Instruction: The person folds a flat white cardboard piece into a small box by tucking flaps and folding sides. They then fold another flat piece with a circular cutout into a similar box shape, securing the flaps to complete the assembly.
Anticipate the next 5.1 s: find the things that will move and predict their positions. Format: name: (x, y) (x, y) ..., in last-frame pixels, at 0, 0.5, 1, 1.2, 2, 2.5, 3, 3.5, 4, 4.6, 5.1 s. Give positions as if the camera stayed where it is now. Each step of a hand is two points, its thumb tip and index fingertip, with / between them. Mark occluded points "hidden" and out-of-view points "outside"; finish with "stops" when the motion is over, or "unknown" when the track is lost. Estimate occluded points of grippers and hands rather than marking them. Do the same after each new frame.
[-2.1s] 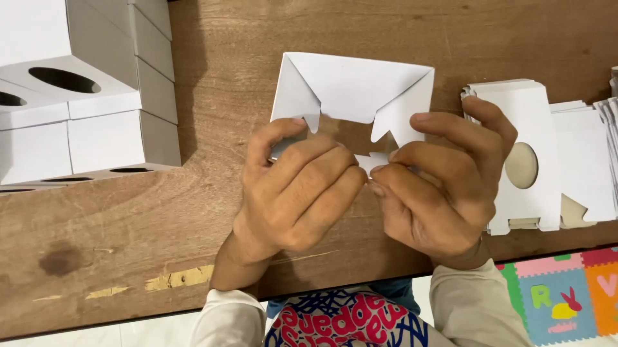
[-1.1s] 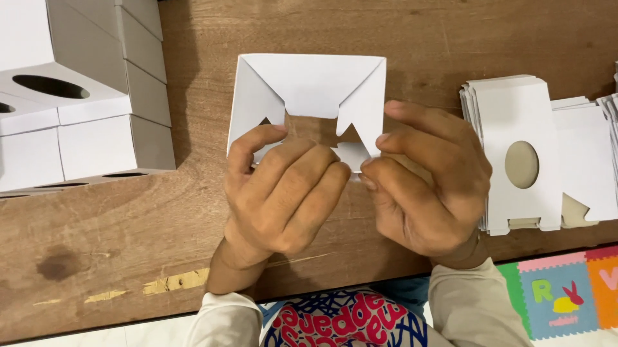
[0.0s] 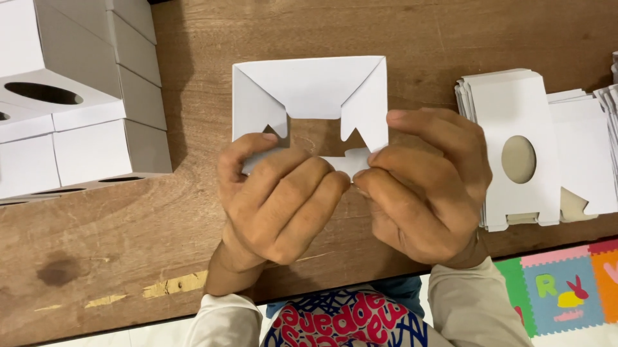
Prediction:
white cardboard box with oval cutout: (311, 116) (338, 116) (356, 118) (348, 121) (371, 114) (379, 112) (379, 105) (369, 102) (350, 101) (333, 97) (314, 92)
left hand: (348, 176)/(342, 174) (340, 164)/(332, 165) (338, 169)/(337, 171) (347, 173)/(341, 171) (336, 176)/(332, 171) (339, 166)/(336, 165) (343, 157)/(336, 155) (335, 160)/(321, 156) (313, 153)/(303, 154) (294, 156)/(279, 160) (285, 149)/(264, 156)
right hand: (357, 168)/(364, 166) (359, 162)/(370, 165) (361, 170)/(379, 171) (354, 174)/(364, 173) (357, 173)/(379, 173) (357, 168)/(378, 164) (366, 161)/(370, 158) (364, 149)/(369, 152) (362, 141)/(381, 146) (369, 140)/(388, 145) (378, 121)/(399, 122)

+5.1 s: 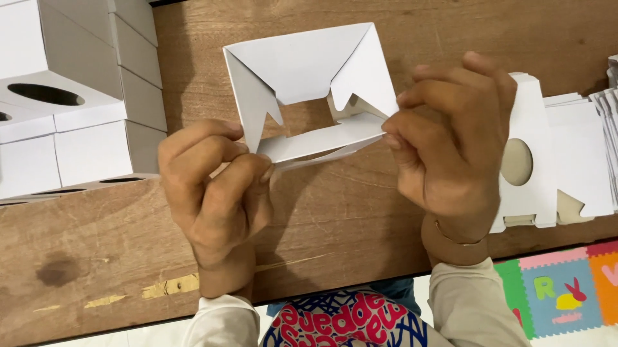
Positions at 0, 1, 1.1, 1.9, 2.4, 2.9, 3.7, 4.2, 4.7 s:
white cardboard box with oval cutout: (311, 94) (320, 109) (339, 127) (344, 144) (374, 99) (352, 119) (348, 122) (381, 107) (375, 116)
left hand: (282, 151)/(261, 158) (322, 159)/(322, 158) (344, 174)/(335, 176) (348, 199)/(347, 202) (309, 165)/(232, 97) (334, 193)/(261, 107) (354, 212)/(260, 124) (344, 190)/(293, 136) (332, 212)/(280, 128)
right hand: (374, 123)/(394, 124) (355, 160)/(387, 125) (373, 143)/(400, 99) (408, 135)/(354, 75) (401, 161)/(466, 79) (403, 183)/(431, 81) (387, 173)/(427, 85) (412, 159)/(463, 70) (412, 158)/(454, 63)

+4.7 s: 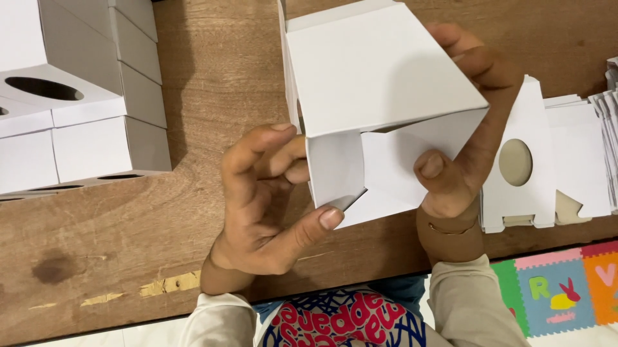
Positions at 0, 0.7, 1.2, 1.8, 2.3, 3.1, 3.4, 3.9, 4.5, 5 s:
white cardboard box with oval cutout: (381, 114) (371, 98) (363, 93) (340, 80) (318, 64) (302, 61) (295, 59) (309, 58) (309, 58) (329, 68)
left hand: (336, 210)/(287, 124) (339, 182)/(247, 87) (323, 158)/(302, 88) (338, 197)/(291, 67) (307, 113)/(223, 37) (274, 93)/(230, 52) (284, 97)/(238, 65) (288, 95)/(243, 50) (292, 106)/(226, 55) (324, 116)/(273, 65)
right hand: (418, 157)/(461, 62) (392, 174)/(456, 79) (460, 175)/(449, 56) (373, 102)/(388, 80) (349, 116)/(360, 101) (323, 123)/(339, 72) (311, 132)/(319, 89) (312, 126)/(324, 82) (318, 133)/(328, 108) (338, 130)/(356, 116)

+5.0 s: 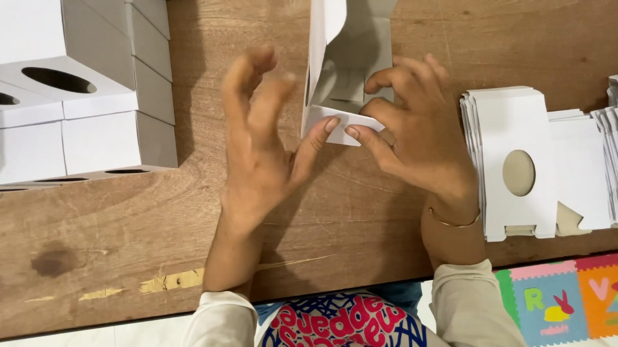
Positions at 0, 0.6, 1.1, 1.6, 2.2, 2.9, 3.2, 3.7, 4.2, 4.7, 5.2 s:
white cardboard box with oval cutout: (348, 75) (318, 85) (327, 91) (320, 92) (326, 91) (321, 92) (326, 90) (311, 90) stops
left hand: (341, 122)/(299, 70) (312, 122)/(301, 101) (314, 139)/(311, 130) (310, 136)/(307, 130) (313, 133)/(310, 132) (311, 133)/(307, 130) (320, 134)/(311, 133) (307, 131)/(301, 129) (303, 130)/(298, 128) stops
right hand: (350, 135)/(368, 123) (328, 131)/(337, 118) (321, 145)/(327, 126) (316, 137)/(318, 132) (314, 133)/(316, 131) (320, 133)/(324, 131) (317, 133)/(321, 133) (324, 132)/(329, 131) (332, 126)/(335, 127) stops

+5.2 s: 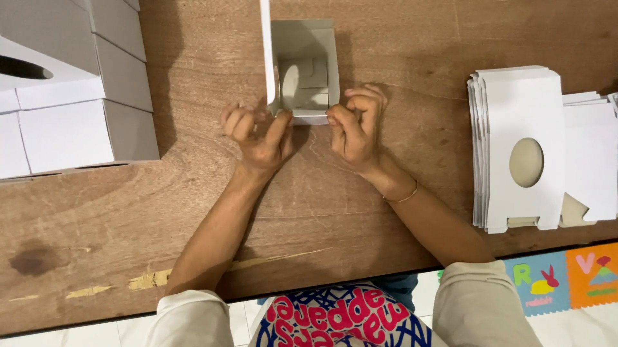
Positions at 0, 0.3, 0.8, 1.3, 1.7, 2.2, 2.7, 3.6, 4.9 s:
white cardboard box with oval cutout: (303, 71) (298, 77) (308, 73) (302, 75) (297, 76) (301, 79) (304, 87) (303, 77) (294, 83)
left hand: (295, 116)/(290, 116) (312, 122)/(309, 129) (286, 112)/(281, 117) (276, 110)/(278, 112) (312, 137)/(263, 90) (305, 136)/(249, 79) (293, 128)/(260, 77) (307, 129)/(299, 110) (314, 125)/(308, 119)
right hand: (326, 113)/(330, 114) (310, 130)/(317, 125) (319, 121)/(322, 121) (322, 125)/(326, 122) (307, 147)/(309, 129) (359, 105)/(381, 67) (325, 138)/(336, 88) (316, 125)/(337, 92) (315, 122)/(318, 109)

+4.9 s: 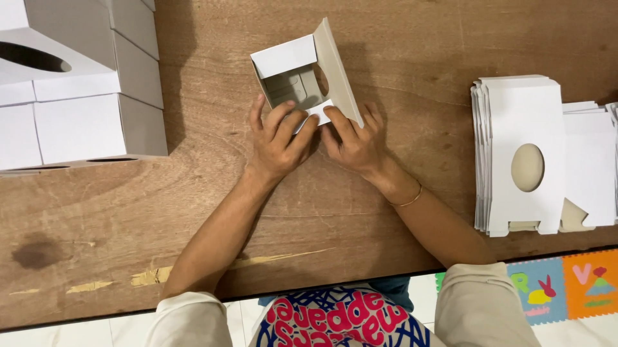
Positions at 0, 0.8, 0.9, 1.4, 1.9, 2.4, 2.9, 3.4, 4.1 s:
white cardboard box with oval cutout: (303, 82) (308, 81) (308, 82) (304, 85) (307, 85) (308, 84) (317, 86) (322, 82) (325, 79)
left hand: (321, 124)/(316, 118) (316, 122)/(312, 122) (317, 123)/(312, 125) (320, 130)/(317, 130) (321, 129)/(315, 131) (313, 126)/(309, 128) (311, 127)/(304, 126) (305, 121)/(299, 119) (299, 117)/(293, 117)
right hand: (322, 122)/(326, 108) (336, 113)/(331, 115) (333, 115)/(328, 119) (324, 125)/(323, 124) (323, 126)/(324, 125) (324, 132)/(330, 122) (331, 127)/(338, 121) (339, 117)/(344, 114) (339, 116)/(343, 112)

